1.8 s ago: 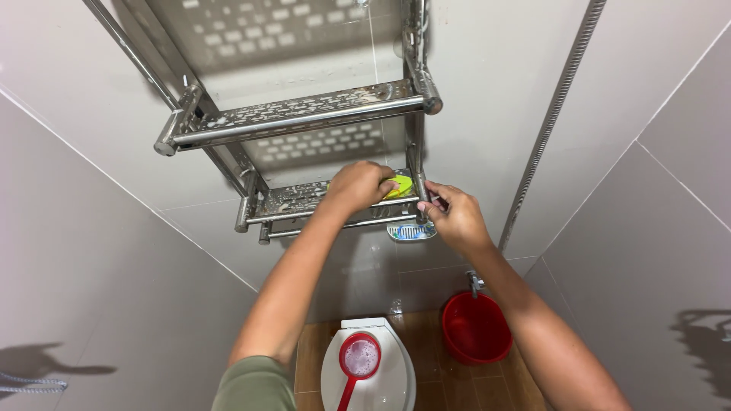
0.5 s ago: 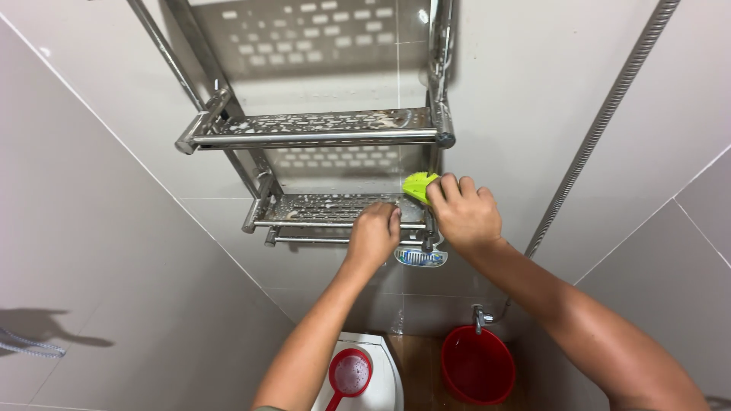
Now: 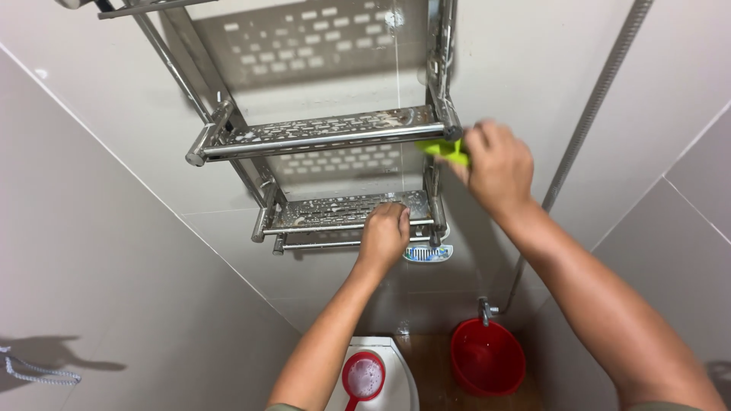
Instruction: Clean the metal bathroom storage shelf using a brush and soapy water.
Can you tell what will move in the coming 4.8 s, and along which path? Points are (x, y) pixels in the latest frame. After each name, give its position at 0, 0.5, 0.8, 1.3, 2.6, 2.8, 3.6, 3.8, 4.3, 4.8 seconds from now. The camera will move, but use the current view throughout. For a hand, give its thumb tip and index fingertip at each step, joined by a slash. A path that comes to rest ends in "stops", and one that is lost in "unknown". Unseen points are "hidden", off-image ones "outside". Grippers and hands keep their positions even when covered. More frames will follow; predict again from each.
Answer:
lime green scrub brush: (445, 150) (422, 166) (355, 90) (312, 112) (394, 111) (383, 107) (411, 98) (406, 109) stops
left hand: (406, 212)/(404, 213) (393, 212)/(393, 200) (350, 114)/(362, 97) (332, 120)/(317, 94) (390, 125)/(391, 105) (396, 119)/(394, 96) (421, 108)/(400, 83) (418, 119)/(403, 94) (421, 123)/(406, 97) (412, 121)/(404, 97)
right hand: (439, 168)/(461, 148) (421, 189)/(446, 155) (365, 124)/(385, 102) (438, 135)/(443, 104) (436, 135)/(437, 104) (440, 134)/(442, 103) stops

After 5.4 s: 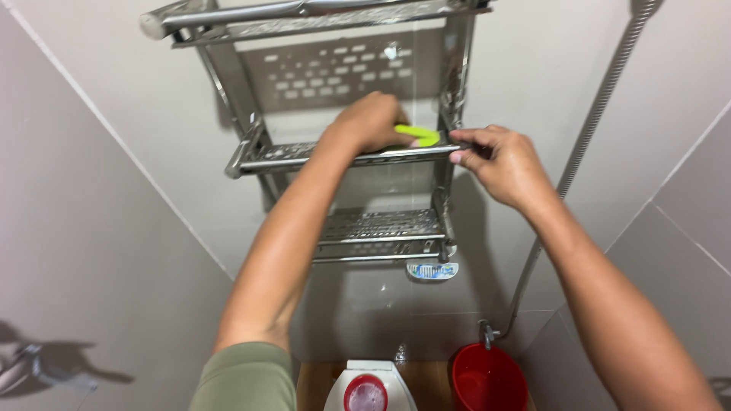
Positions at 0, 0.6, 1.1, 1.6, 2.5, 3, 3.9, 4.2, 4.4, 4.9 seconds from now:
lime green scrub brush: (411, 137) (379, 105) (292, 165) (287, 167) (291, 111) (245, 84) (257, 137) (247, 3) (244, 32) (259, 50)
left hand: (409, 147)/(404, 127) (374, 147)/(357, 94) (250, 160)/(246, 155) (243, 159)/(244, 156) (252, 161)/(249, 146) (250, 161)/(244, 145) (243, 161)/(233, 143) (192, 112)/(126, 63) (182, 91)/(108, 34) (155, 69)/(140, 46)
right hand: (451, 157)/(453, 135) (360, 79)/(363, 96) (302, 176)/(289, 157) (288, 175)/(281, 161) (297, 128)/(307, 100) (272, 100)/(255, 83) (277, 144)/(259, 119) (259, 16)/outside (238, 20)/(258, 16) (267, 45)/(274, 37)

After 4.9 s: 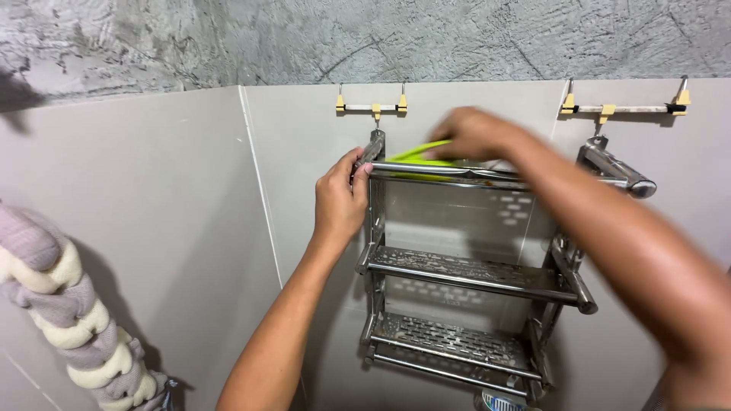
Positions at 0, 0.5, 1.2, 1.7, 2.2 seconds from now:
lime green scrub brush: (423, 160) (477, 159) (581, 130) (443, 366) outside
small orange plastic item: hidden hidden (611, 155) outside outside
left hand: (365, 164)/(358, 149) (365, 168)/(358, 154) (371, 184)/(355, 165) (417, 399)/(418, 365) outside
right hand: (433, 158)/(434, 152) (475, 160)/(480, 157) (581, 150)/(591, 145) (466, 372)/(448, 372) outside

